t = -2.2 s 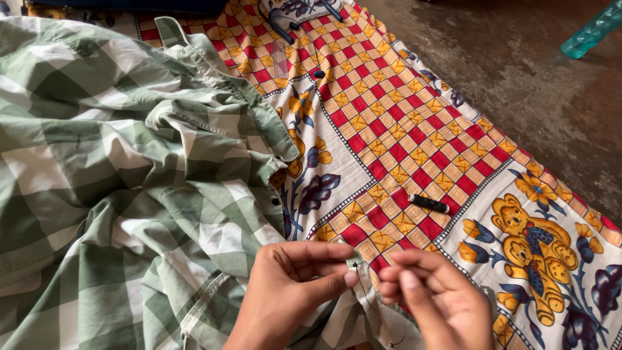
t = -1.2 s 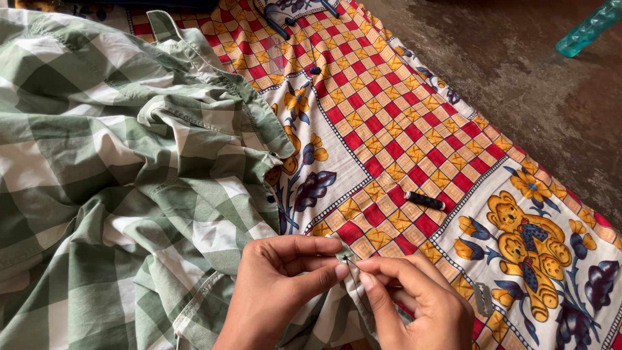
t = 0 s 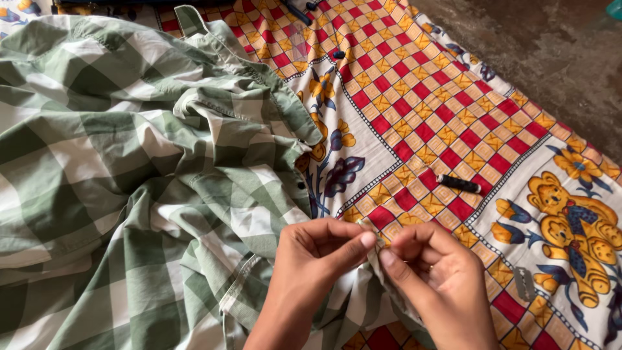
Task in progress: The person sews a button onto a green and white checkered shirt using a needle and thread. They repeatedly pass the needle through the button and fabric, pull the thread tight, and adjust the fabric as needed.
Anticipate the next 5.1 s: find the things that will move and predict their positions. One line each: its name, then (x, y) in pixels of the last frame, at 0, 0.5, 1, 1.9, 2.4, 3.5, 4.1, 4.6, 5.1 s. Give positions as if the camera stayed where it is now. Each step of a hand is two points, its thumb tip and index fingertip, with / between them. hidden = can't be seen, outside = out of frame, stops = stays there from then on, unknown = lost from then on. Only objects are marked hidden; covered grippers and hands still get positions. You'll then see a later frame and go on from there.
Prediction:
green and white checkered shirt: (160, 180) (157, 182) (151, 186) (152, 184) (146, 186) (154, 201) (158, 205) (149, 226) (145, 225)
sewing needle with thread: (381, 243) hidden hidden hidden (382, 225) (367, 210) hidden hidden hidden
left hand: (367, 239)/(365, 242) (327, 208)/(329, 213) (344, 210)/(349, 208) (364, 247)/(366, 235) (365, 226)/(371, 212) (346, 215)/(356, 206) (374, 215)/(375, 219) (370, 216)/(377, 210) (344, 235)/(347, 224)
right hand: (391, 259)/(397, 245) (429, 226)/(417, 206) (406, 226)/(392, 205) (390, 251)/(381, 216) (397, 228)/(384, 225) (385, 208)/(377, 204) (384, 233)/(364, 230) (402, 231)/(384, 224) (408, 228)/(393, 225)

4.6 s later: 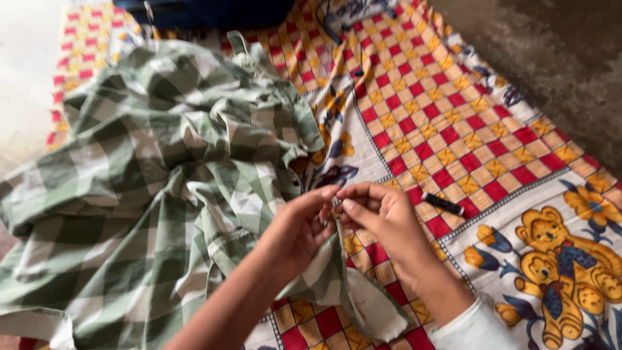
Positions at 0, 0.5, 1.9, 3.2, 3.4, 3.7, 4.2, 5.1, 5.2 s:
green and white checkered shirt: (185, 175) (184, 176) (168, 172) (200, 156) (200, 156) (203, 155) stops
sewing needle with thread: hidden hidden (356, 200) (389, 182) (390, 182) (407, 178) (409, 173) (418, 170) (420, 172)
left hand: (328, 190)/(336, 188) (312, 203)/(318, 197) (331, 221)/(307, 188) (347, 230)/(332, 189) (353, 230)/(333, 185) (353, 235)/(336, 184) (360, 235)/(361, 202) (356, 235)/(362, 220) (359, 238)/(363, 223)
right hand: (346, 202)/(338, 197) (350, 199)/(344, 198) (365, 196)/(347, 195) (386, 192)/(368, 185) (389, 194)/(372, 187) (406, 190)/(389, 180) (408, 183)/(389, 173) (422, 174)/(405, 167) (425, 172)/(413, 169)

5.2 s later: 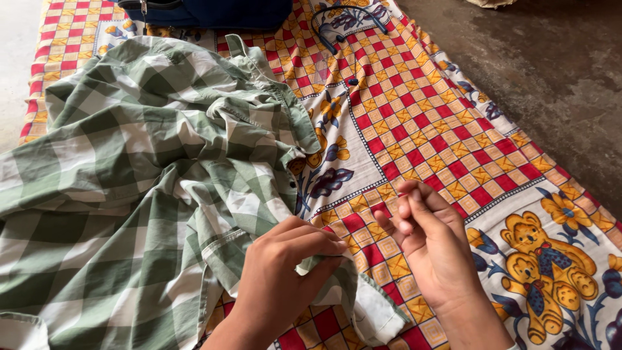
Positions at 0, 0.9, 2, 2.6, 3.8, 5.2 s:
left hand: (335, 263)/(339, 248) (337, 280)/(343, 270) (349, 249)/(357, 211) (350, 250)/(355, 201) (349, 245)/(358, 249) (356, 263)/(357, 247)
right hand: (413, 193)/(400, 190) (417, 188)/(408, 191) (343, 223)/(383, 249) (357, 214)/(368, 245) (356, 201)/(382, 238) (370, 204)/(397, 241)

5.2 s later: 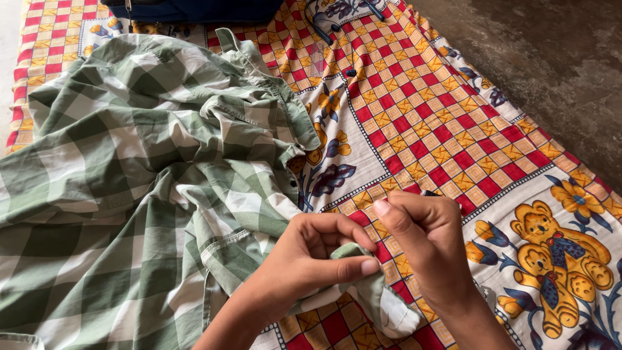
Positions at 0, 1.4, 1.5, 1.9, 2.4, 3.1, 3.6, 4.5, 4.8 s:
steel razor blade: (488, 298) (488, 298) (488, 298) (488, 298) (488, 298) (488, 298) (488, 298) (397, 233) (379, 251)
left hand: (370, 268)/(370, 251) (384, 271)/(379, 246) (387, 273)/(385, 253) (396, 284)/(396, 259) (395, 277)/(372, 261) (358, 228)/(368, 223) (354, 233)/(373, 221) (355, 257)/(369, 204) (352, 270)/(376, 192)
right hand: (381, 205)/(412, 242) (422, 192)/(432, 240) (426, 189)/(431, 239) (408, 181)/(421, 237) (418, 176)/(424, 231) (403, 193)/(379, 189) (479, 265)/(500, 254) (397, 243)/(399, 211) (389, 249)/(385, 236)

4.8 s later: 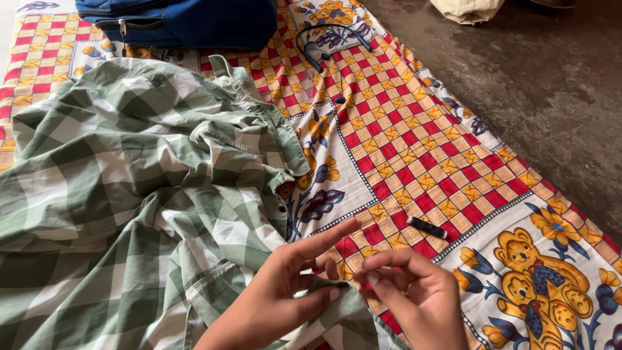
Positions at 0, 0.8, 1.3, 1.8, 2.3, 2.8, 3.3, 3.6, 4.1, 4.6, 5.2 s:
steel razor blade: (363, 280) (353, 294) (339, 297) (334, 293) (327, 298) (365, 284) hidden hidden hidden (398, 284) (398, 284)
left hand: (336, 303)/(360, 222) (323, 275)/(313, 271) (313, 280)/(296, 284) (315, 282)/(298, 286) (312, 262)/(299, 273) (325, 262)/(327, 249) (375, 297)/(370, 294) (348, 274)/(348, 272) (340, 310)/(335, 305) (305, 247)/(299, 256) (257, 213)/(255, 223)
right hand: (374, 277)/(370, 264) (364, 285)/(367, 277) (357, 298)/(357, 291) (352, 302)/(348, 293) (341, 316)/(334, 305) (368, 292)/(370, 273) (380, 294)/(367, 264) (386, 261)/(376, 275) (397, 277)/(377, 286) (323, 299)/(318, 304) (343, 307)/(331, 286)

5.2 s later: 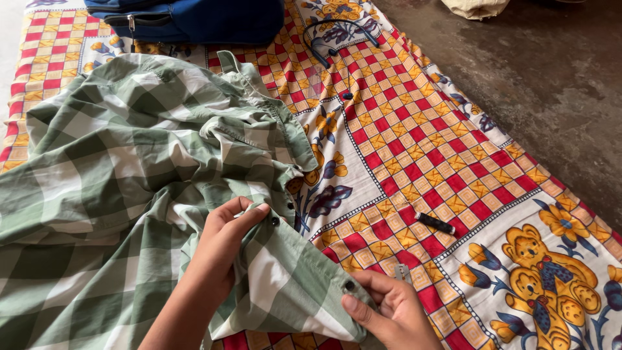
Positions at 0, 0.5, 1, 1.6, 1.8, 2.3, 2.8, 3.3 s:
green and white checkered shirt: (175, 193) (174, 192) (173, 195) (170, 194) (171, 197) (172, 203) (173, 203) (166, 203)
left hand: (264, 209)/(262, 218) (271, 215)/(276, 221) (286, 233)/(282, 242) (262, 205)/(260, 215) (256, 207)/(261, 216) (295, 246)/(290, 249) (255, 207)/(250, 208) (239, 209)/(242, 201)
right hand: (349, 302)/(337, 281) (360, 298)/(351, 286) (368, 316)/(359, 311) (379, 292)/(369, 291) (379, 283)/(365, 289) (333, 267)/(325, 257) (336, 258)/(334, 268) (331, 246)/(336, 258)

